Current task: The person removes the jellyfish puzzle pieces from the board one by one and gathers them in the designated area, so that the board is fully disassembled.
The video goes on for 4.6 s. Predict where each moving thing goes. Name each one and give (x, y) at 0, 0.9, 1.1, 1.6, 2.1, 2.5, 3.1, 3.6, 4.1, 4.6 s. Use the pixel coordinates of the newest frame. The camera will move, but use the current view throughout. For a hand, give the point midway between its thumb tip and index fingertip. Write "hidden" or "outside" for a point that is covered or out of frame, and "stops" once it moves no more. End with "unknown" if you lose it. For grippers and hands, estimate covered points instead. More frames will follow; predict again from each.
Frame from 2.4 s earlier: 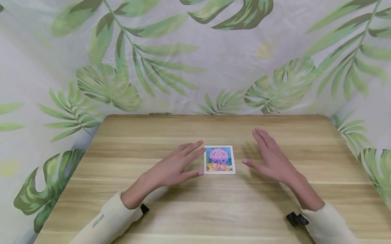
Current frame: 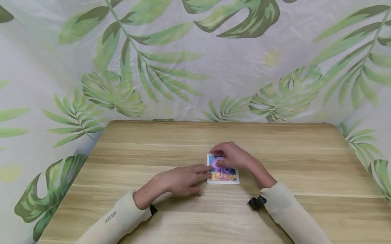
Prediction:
blue and pink corner puzzle piece: (213, 160) (213, 160) (213, 160) (213, 160) (214, 160) (214, 160) (214, 160) (214, 160) (214, 158) (224, 158)
right hand: (206, 157) (205, 158) (205, 158) (208, 160) (207, 160) (206, 159) (206, 159) (208, 158) (208, 156) (219, 155)

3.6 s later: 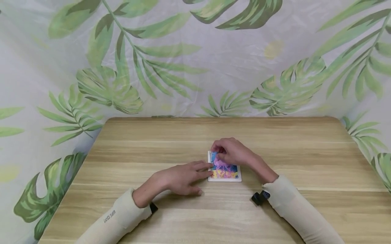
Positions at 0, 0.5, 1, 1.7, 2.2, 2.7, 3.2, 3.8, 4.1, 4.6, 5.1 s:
blue and pink corner puzzle piece: (214, 156) (215, 155) (225, 154) (255, 158) (263, 155) (259, 155) (258, 157) hidden hidden hidden hidden
right hand: (208, 154) (209, 152) (219, 151) (247, 154) (254, 152) (250, 151) (239, 150) (215, 153) (215, 155) stops

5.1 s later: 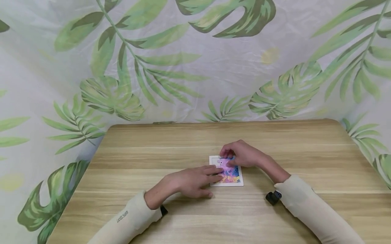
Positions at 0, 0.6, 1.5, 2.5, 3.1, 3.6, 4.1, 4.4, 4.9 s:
pink jellyfish head puzzle piece: (224, 162) (224, 162) (224, 161) (224, 160) (225, 160) (235, 160) (257, 160) (268, 162) (279, 161)
right hand: (217, 161) (217, 161) (218, 160) (217, 157) (217, 156) (227, 156) (248, 157) (260, 158) (269, 158)

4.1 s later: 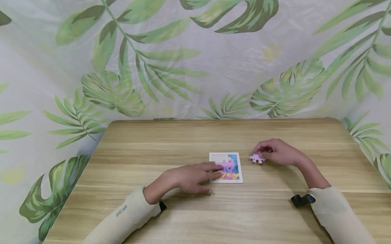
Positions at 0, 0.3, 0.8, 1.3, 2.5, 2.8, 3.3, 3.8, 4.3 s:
pink jellyfish head puzzle piece: (257, 158) (268, 159) (279, 159) (271, 157) (271, 158) hidden hidden hidden hidden
right hand: (248, 154) (259, 155) (269, 155) (262, 154) (259, 152) (242, 153) (225, 156) stops

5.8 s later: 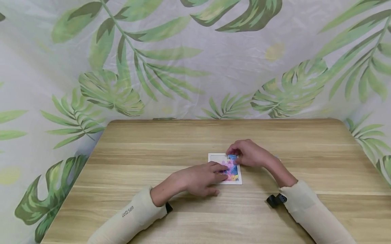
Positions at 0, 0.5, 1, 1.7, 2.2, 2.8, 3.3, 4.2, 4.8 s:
blue corner puzzle piece with pink tab: (232, 159) (232, 158) (233, 158) (251, 159) (268, 159) (286, 162) stops
right hand: (224, 158) (222, 155) (223, 153) (241, 154) (257, 155) (275, 156) (275, 156) (273, 155) (265, 150)

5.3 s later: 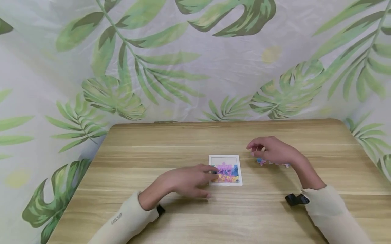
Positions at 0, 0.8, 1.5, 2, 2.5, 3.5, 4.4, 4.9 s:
green and purple edge puzzle piece: hidden (216, 169) (216, 169) (216, 169) (216, 169) (216, 168) (218, 168) (237, 169)
left hand: (207, 185) (201, 188) (202, 191) (202, 192) unknown
right hand: (243, 151) (212, 162) (211, 166) (211, 167) (211, 166) (208, 163) (211, 165) (230, 166)

